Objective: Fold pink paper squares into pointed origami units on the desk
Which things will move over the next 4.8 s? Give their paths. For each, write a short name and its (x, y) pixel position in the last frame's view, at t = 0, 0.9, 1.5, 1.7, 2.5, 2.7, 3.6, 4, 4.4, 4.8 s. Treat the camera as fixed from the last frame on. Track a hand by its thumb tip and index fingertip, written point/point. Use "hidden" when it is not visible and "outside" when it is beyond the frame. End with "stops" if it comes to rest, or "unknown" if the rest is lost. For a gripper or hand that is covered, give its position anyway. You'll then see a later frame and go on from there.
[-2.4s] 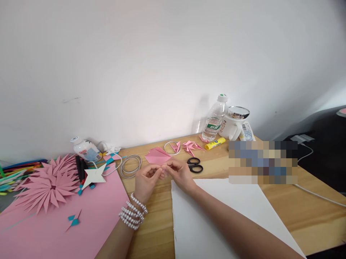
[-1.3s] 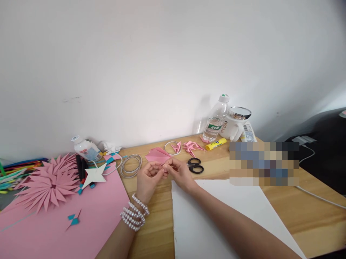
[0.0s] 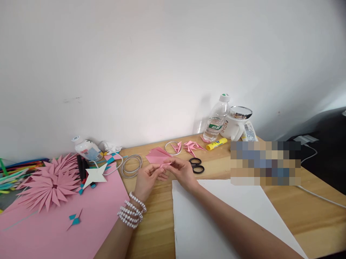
small pointed pink origami unit: (164, 167) (165, 167) (164, 168) (162, 166) (161, 165) (161, 166) (162, 165) (183, 146) (201, 146) (201, 146)
left hand: (165, 169)/(164, 169) (165, 168)/(164, 169) (165, 169)/(162, 174) (161, 167)/(159, 174) (162, 167)/(165, 174) (161, 165)/(164, 174) (165, 169)/(163, 172) (158, 171)/(157, 163) (156, 169)/(158, 165) (151, 166)/(151, 159)
right hand: (165, 167)/(165, 163) (166, 167)/(167, 161) (167, 166)/(165, 164) (168, 163)/(164, 162) (166, 162)/(164, 161) (165, 165)/(164, 163) (166, 161)/(170, 168) (187, 150)/(188, 148) (177, 155)/(177, 154) (170, 162)/(169, 160)

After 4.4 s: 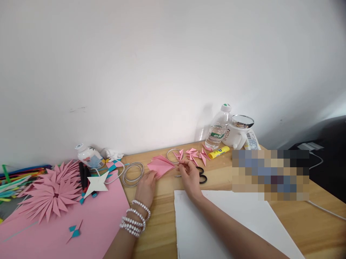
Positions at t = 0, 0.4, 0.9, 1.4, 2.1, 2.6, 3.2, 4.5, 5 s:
pink paper square: (161, 167) (161, 167) (162, 164) (162, 174) (171, 174) (165, 183) (165, 184) stops
left hand: (158, 178)/(161, 174) (153, 175)/(154, 168) (155, 174)/(159, 172) (161, 175)/(161, 168) (166, 179)/(167, 168) (165, 180)/(165, 172) (164, 178)/(165, 174) (167, 183)/(166, 179) (164, 177)/(167, 177)
right hand: (181, 164)/(180, 163) (173, 171)/(171, 169) (166, 178)/(165, 166) (168, 174)/(166, 171) (171, 171)/(171, 167) (167, 176)/(168, 168) (167, 175)/(167, 169) (167, 176)/(165, 170) (167, 177)/(165, 171)

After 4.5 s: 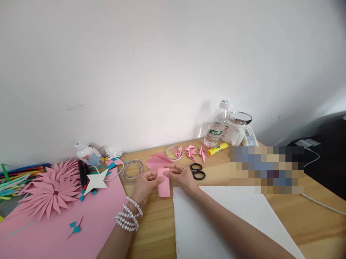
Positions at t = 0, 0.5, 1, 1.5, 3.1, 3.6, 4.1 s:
left hand: (166, 179)/(164, 176) (163, 174)/(165, 174) (163, 176)/(163, 177) (161, 174)/(160, 180) (169, 180)/(168, 183) (166, 175)/(167, 178) (168, 178)/(166, 186)

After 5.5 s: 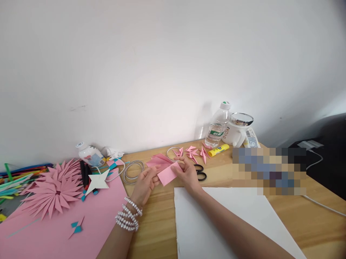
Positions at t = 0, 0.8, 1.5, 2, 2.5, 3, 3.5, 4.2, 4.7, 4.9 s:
pink paper square: (168, 174) (164, 174) (164, 170) (163, 174) (162, 177) (159, 173) (156, 173) (162, 165) (160, 167) (160, 168)
left hand: (159, 170)/(161, 167) (162, 175)/(162, 168) (163, 177)/(160, 162) (162, 176)/(160, 167) (159, 171)/(161, 173) (155, 168)/(157, 168) (153, 167)/(156, 167) (164, 178)/(160, 159) (159, 171)/(152, 157) (158, 170)/(151, 158)
right hand: (173, 167)/(175, 160) (172, 169)/(167, 167) (172, 167)/(169, 164) (169, 167)/(165, 167) (168, 175)/(166, 169) (169, 175)/(164, 175) (163, 182)/(160, 178) (167, 173)/(164, 173) (165, 175)/(160, 175) (166, 175)/(164, 176)

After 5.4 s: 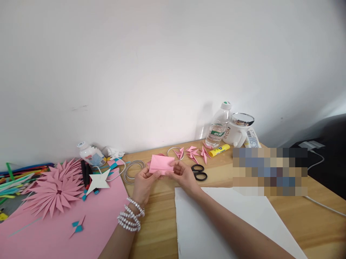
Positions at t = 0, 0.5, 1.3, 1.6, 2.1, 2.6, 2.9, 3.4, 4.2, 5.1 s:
pink paper square: (162, 165) (162, 170) (163, 171) (163, 171) (164, 172) (164, 172) (163, 170) (166, 172) (163, 170) (164, 173)
left hand: (161, 172)/(159, 166) (161, 173)/(160, 169) (162, 174)/(161, 174) (162, 175)/(163, 172) (163, 176)/(164, 174) (165, 177)/(166, 174) (164, 176)/(165, 174) (167, 176)/(168, 176) (164, 176)/(165, 173) (167, 179)/(165, 175)
right hand: (167, 175)/(172, 167) (168, 174)/(167, 171) (167, 175)/(169, 178) (167, 175)/(169, 178) (168, 176)/(168, 176) (168, 175)/(167, 173) (166, 179)/(165, 168) (167, 179)/(168, 168) (169, 178)/(167, 166) (166, 179)/(166, 169)

